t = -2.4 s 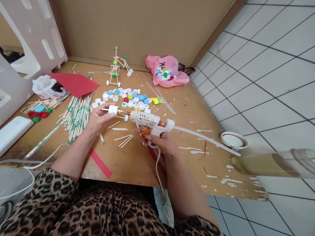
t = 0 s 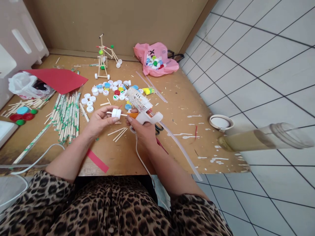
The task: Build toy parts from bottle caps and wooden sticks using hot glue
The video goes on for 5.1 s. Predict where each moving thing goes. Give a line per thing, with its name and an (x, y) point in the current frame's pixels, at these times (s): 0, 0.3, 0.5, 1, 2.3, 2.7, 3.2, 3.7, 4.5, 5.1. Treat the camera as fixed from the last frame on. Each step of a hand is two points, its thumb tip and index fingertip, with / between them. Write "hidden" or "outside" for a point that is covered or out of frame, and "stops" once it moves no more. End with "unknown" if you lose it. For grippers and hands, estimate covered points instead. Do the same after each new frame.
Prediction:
white hot glue gun: (143, 107) (146, 107) (144, 108) (138, 117) stops
wide white bottle-cap wheel on a stick: (116, 113) (109, 107) (103, 103) (98, 101) (102, 103) (102, 103) (102, 102) (104, 104) stops
left hand: (121, 120)/(118, 109) (112, 112)/(109, 101) (108, 107)/(103, 97) (102, 105)/(99, 95) (106, 108)/(102, 98) (106, 108)/(102, 98) (105, 106)/(101, 97) (101, 104)/(106, 102) (101, 101)/(107, 104) (104, 98)/(105, 102)
right hand: (127, 116)/(129, 112) (129, 116)/(132, 112) (130, 120)/(131, 115) (127, 128)/(127, 124) (124, 126)/(129, 128) stops

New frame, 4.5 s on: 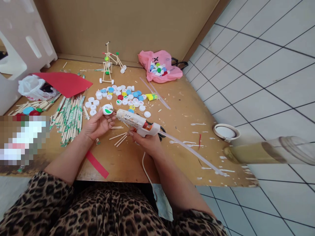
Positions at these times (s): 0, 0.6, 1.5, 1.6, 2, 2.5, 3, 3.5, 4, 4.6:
left hand: (104, 105)/(110, 109) (107, 103)/(108, 107) (115, 115)/(108, 107) (116, 115)/(109, 107) (119, 118)/(112, 108) (116, 115)/(110, 107) (114, 113)/(109, 107) (110, 113)/(108, 106) stops

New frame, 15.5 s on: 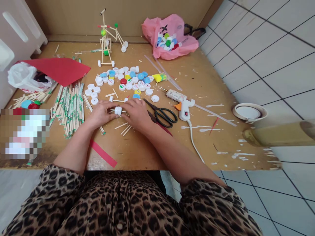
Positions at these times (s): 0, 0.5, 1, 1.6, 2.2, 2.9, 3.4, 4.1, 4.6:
stick axle with two small white caps: (119, 100) (119, 100) (119, 100) (118, 107) (118, 102) (117, 106) (118, 101) stops
left hand: (117, 115)/(120, 108) (112, 112)/(115, 106) (106, 108)/(108, 108) (106, 114)/(109, 114) (102, 98)/(101, 92) (106, 108)/(106, 109) (106, 100)/(105, 99) (107, 112)/(110, 105) (107, 113)/(110, 109)
right hand: (121, 113)/(118, 107) (124, 104)/(121, 102) (130, 101)/(128, 104) (130, 105)/(127, 107) (133, 103)/(125, 97) (128, 105)/(125, 106) (128, 100)/(126, 99) (121, 111)/(119, 99) (120, 111)/(114, 99)

